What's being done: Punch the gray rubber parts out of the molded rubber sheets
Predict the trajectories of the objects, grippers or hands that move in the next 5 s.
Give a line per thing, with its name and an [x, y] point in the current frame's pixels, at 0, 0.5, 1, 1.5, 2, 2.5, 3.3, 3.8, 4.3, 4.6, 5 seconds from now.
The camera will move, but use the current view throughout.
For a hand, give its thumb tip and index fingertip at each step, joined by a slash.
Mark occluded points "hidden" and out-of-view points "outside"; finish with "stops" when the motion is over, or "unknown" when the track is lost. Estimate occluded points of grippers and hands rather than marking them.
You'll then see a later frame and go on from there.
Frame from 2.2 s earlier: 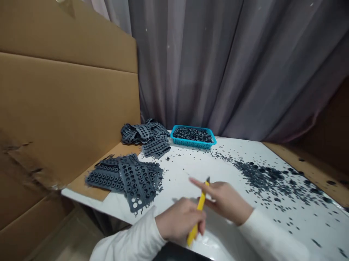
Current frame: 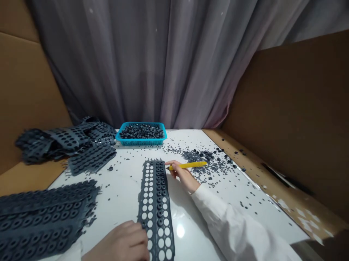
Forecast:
yellow craft knife: [187, 166] [187, 175] [186, 176] [183, 180] [181, 178] [181, 179] [181, 176] [181, 175] [181, 176] [181, 177] [182, 174]
right hand: [172, 165]/[166, 166] [171, 179]/[176, 178] [171, 180]/[175, 179] [170, 185]/[172, 185] [168, 185]/[172, 183] [169, 185]/[172, 184] [168, 181]/[171, 180] [167, 181]/[171, 180] [168, 182]/[171, 180] [169, 182]/[171, 181] [169, 177]/[172, 176]

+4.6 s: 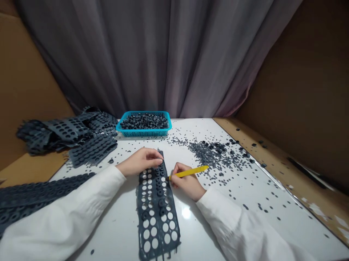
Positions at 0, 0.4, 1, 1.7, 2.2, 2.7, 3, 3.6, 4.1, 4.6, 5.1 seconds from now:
yellow craft knife: [188, 173] [189, 170] [188, 168] [185, 162] [186, 164] [186, 164] [188, 164] [185, 164] [186, 164] [184, 161] [184, 161]
small gray rubber rings: hidden [155, 159] [153, 162] hidden hidden hidden [156, 160] [150, 161] [155, 173] hidden hidden
left hand: [165, 162]/[163, 163] [156, 157]/[157, 161] [153, 166]/[152, 160] [160, 168]/[165, 172] [163, 172]/[163, 176] [163, 155]/[163, 156] [158, 157]/[160, 160] [152, 156]/[155, 157] [153, 171]/[165, 165] [160, 160]/[158, 164] [162, 171]/[163, 170]
right hand: [173, 178]/[176, 177] [174, 172]/[177, 172] [173, 172]/[175, 172] [171, 170]/[174, 169] [171, 171]/[174, 170] [171, 171]/[174, 171] [174, 167]/[176, 167] [172, 167]/[174, 167] stops

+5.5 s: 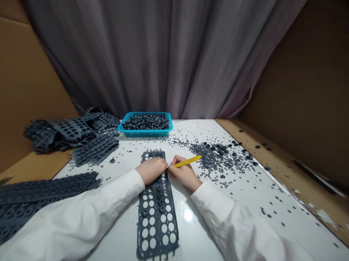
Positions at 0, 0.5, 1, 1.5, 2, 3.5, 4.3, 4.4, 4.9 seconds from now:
yellow craft knife: [185, 162] [184, 163] [185, 163] [185, 164] [184, 163] [184, 158] [184, 155] stops
left hand: [162, 168]/[163, 171] [159, 150]/[158, 152] [154, 169]/[155, 168] [147, 114]/[146, 113] [151, 119]/[152, 119] [162, 162]/[164, 166] [161, 149]/[160, 155] [160, 149]/[161, 154] [163, 160]/[165, 159]
right hand: [171, 167]/[173, 168] [170, 168]/[173, 168] [171, 168]/[174, 168] [171, 168]/[174, 168] [171, 167]/[174, 167] [171, 161]/[174, 162] [172, 159]/[174, 159] stops

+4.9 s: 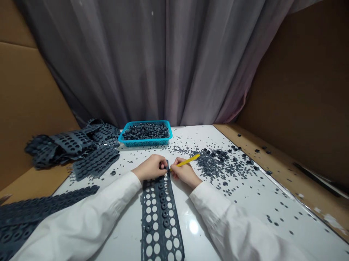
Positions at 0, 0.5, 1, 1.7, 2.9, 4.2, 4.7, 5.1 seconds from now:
yellow craft knife: [185, 162] [185, 162] [186, 162] [185, 161] [185, 161] [183, 158] [179, 152] [182, 153]
left hand: [165, 170]/[166, 168] [165, 169]/[167, 171] [165, 161]/[164, 160] [168, 156]/[163, 161] [168, 155]/[166, 157] [157, 147]/[155, 148] [166, 159]/[164, 161] [166, 163]/[165, 165]
right hand: [172, 167]/[176, 166] [172, 167]/[175, 166] [174, 163]/[176, 164] [173, 165]/[176, 164] [173, 165]/[175, 164] [173, 161]/[173, 160] stops

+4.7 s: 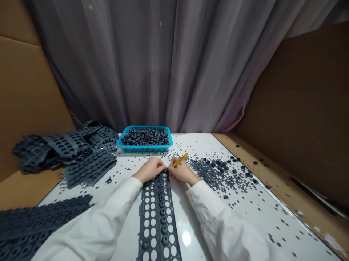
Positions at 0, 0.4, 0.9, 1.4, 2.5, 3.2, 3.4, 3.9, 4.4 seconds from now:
yellow craft knife: [179, 161] [183, 162] [182, 164] [182, 163] [181, 163] [182, 162] [181, 163] [182, 166] [173, 174]
perforated gray rubber sheet: [158, 210] [158, 210] [158, 210] [158, 210] [158, 209] [157, 202] [157, 202] [158, 207] [159, 207]
left hand: [166, 168]/[164, 170] [166, 172]/[164, 175] [159, 156]/[156, 159] [153, 172]/[153, 171] [158, 166]/[153, 167] [158, 136]/[156, 136] [156, 125]/[155, 122] [154, 173]/[157, 169] [157, 171]/[160, 169]

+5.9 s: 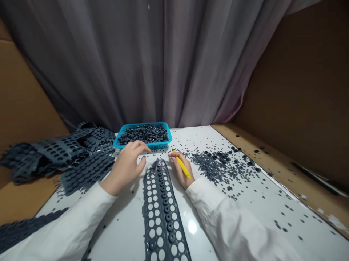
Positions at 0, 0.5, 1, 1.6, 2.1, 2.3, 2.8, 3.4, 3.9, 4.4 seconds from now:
yellow craft knife: [181, 164] [185, 163] [203, 208] [205, 226] [202, 225] [203, 225] [202, 223] [203, 227] [204, 227] [205, 221]
perforated gray rubber sheet: [161, 205] [161, 205] [161, 205] [163, 210] [163, 210] [162, 211] [163, 214] [163, 218] [163, 227] [163, 227]
right hand: [174, 157]/[171, 156] [177, 155]/[173, 153] [188, 208]/[183, 206] [190, 230]/[193, 241] [188, 227]/[195, 241] [188, 227]/[195, 243] [188, 226]/[195, 242] [188, 230]/[196, 247] [187, 227]/[194, 243] [189, 221]/[190, 229]

